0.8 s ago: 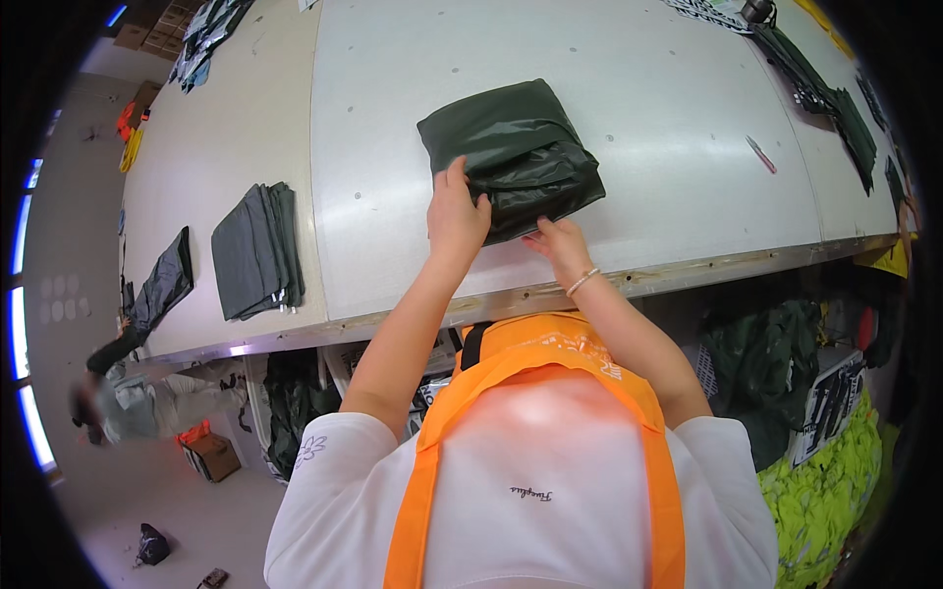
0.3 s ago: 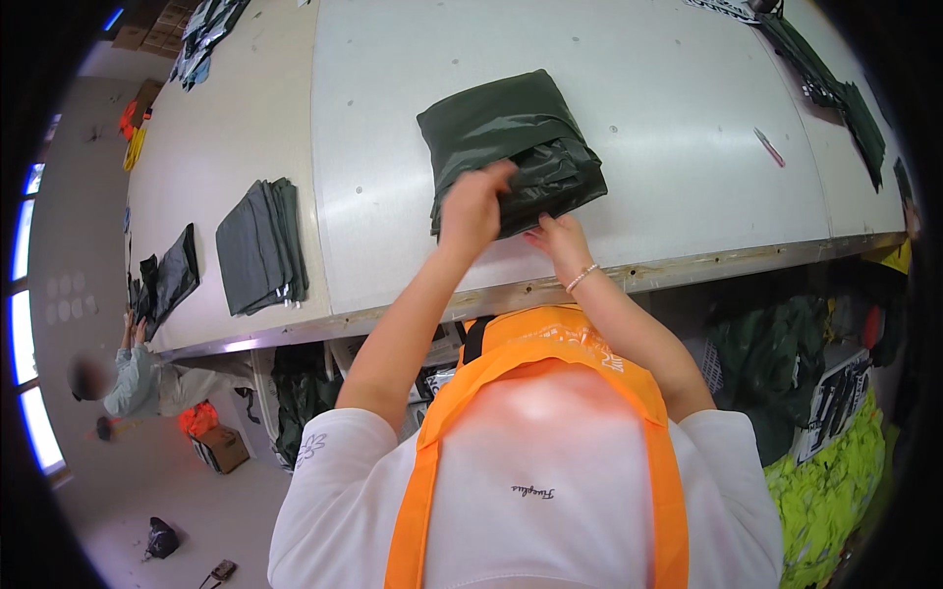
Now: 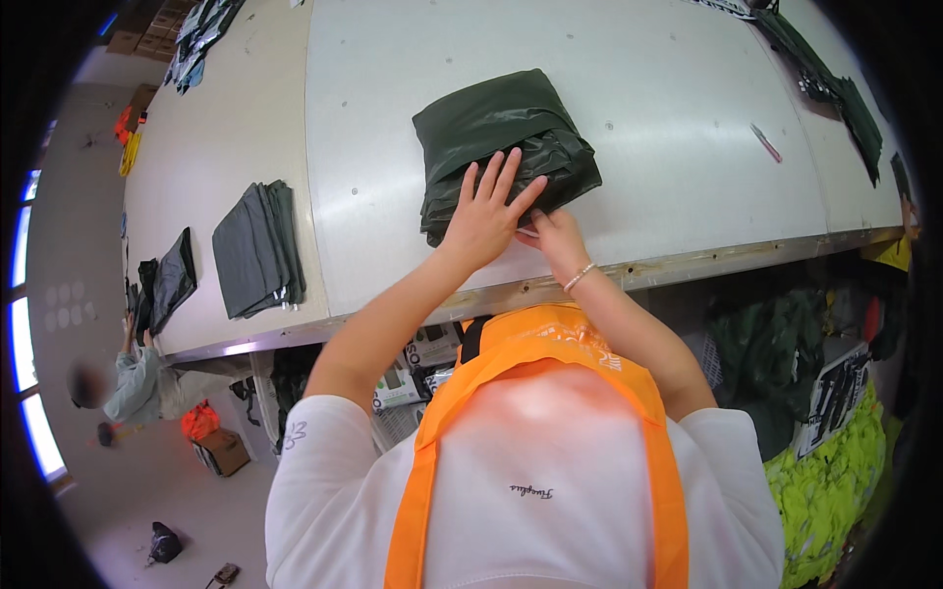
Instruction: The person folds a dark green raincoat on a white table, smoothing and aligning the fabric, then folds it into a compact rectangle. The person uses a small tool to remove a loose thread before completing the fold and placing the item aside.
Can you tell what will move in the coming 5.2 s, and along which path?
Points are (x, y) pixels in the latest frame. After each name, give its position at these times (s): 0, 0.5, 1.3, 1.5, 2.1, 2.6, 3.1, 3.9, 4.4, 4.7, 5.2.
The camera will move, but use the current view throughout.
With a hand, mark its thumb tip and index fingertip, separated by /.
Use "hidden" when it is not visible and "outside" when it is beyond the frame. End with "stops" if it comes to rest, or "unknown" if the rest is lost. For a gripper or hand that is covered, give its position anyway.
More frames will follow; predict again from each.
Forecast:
dark green raincoat pouch with POSEIDON label: (504, 153) (509, 153) (517, 149) (520, 157) (533, 155) (547, 171) (534, 206) (544, 216) stops
left hand: (517, 212)/(541, 176) (523, 198)/(556, 163) (559, 191)/(574, 178) (567, 202)/(582, 191) (578, 183)/(596, 166) (578, 235)/(596, 210) (581, 200)/(587, 165) (568, 166)/(570, 141) (575, 136)/(562, 145) (569, 132)/(555, 139) (580, 139)/(558, 142)
right hand: (536, 209)/(524, 211) (541, 210)/(540, 225) (612, 194)/(619, 184) (619, 198)/(618, 196) (531, 253)/(529, 256) (581, 248)/(584, 246) (609, 234)/(615, 202) (586, 145)/(584, 140) (587, 157)/(592, 158) (598, 177)/(600, 169) (585, 162)/(586, 156)

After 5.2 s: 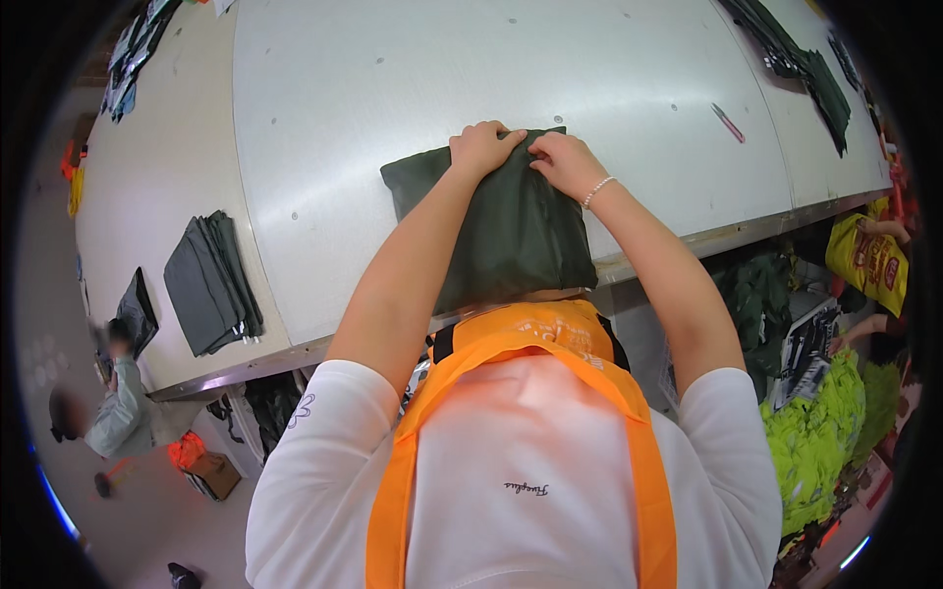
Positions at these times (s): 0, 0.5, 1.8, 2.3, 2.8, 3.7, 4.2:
dark green raincoat pouch with POSEIDON label: (495, 216) (496, 215) (519, 240) (402, 488) (402, 488) hidden hidden
loose dark green raincoat with mesh lining: hidden hidden hidden hidden hidden (767, 306) (846, 385)
left hand: (525, 134)/(502, 137) (525, 133)/(505, 138) (515, 308)/(449, 314) (427, 533)/(419, 548) (508, 431)/(482, 424) (707, 218)/(710, 173) (831, 366)/(819, 363)
right hand: (531, 161)/(533, 153) (539, 150)/(541, 151) (578, 196)/(572, 166) (450, 457)/(421, 429) (589, 391)/(585, 376) (763, 325)/(761, 320) (853, 443)/(849, 439)

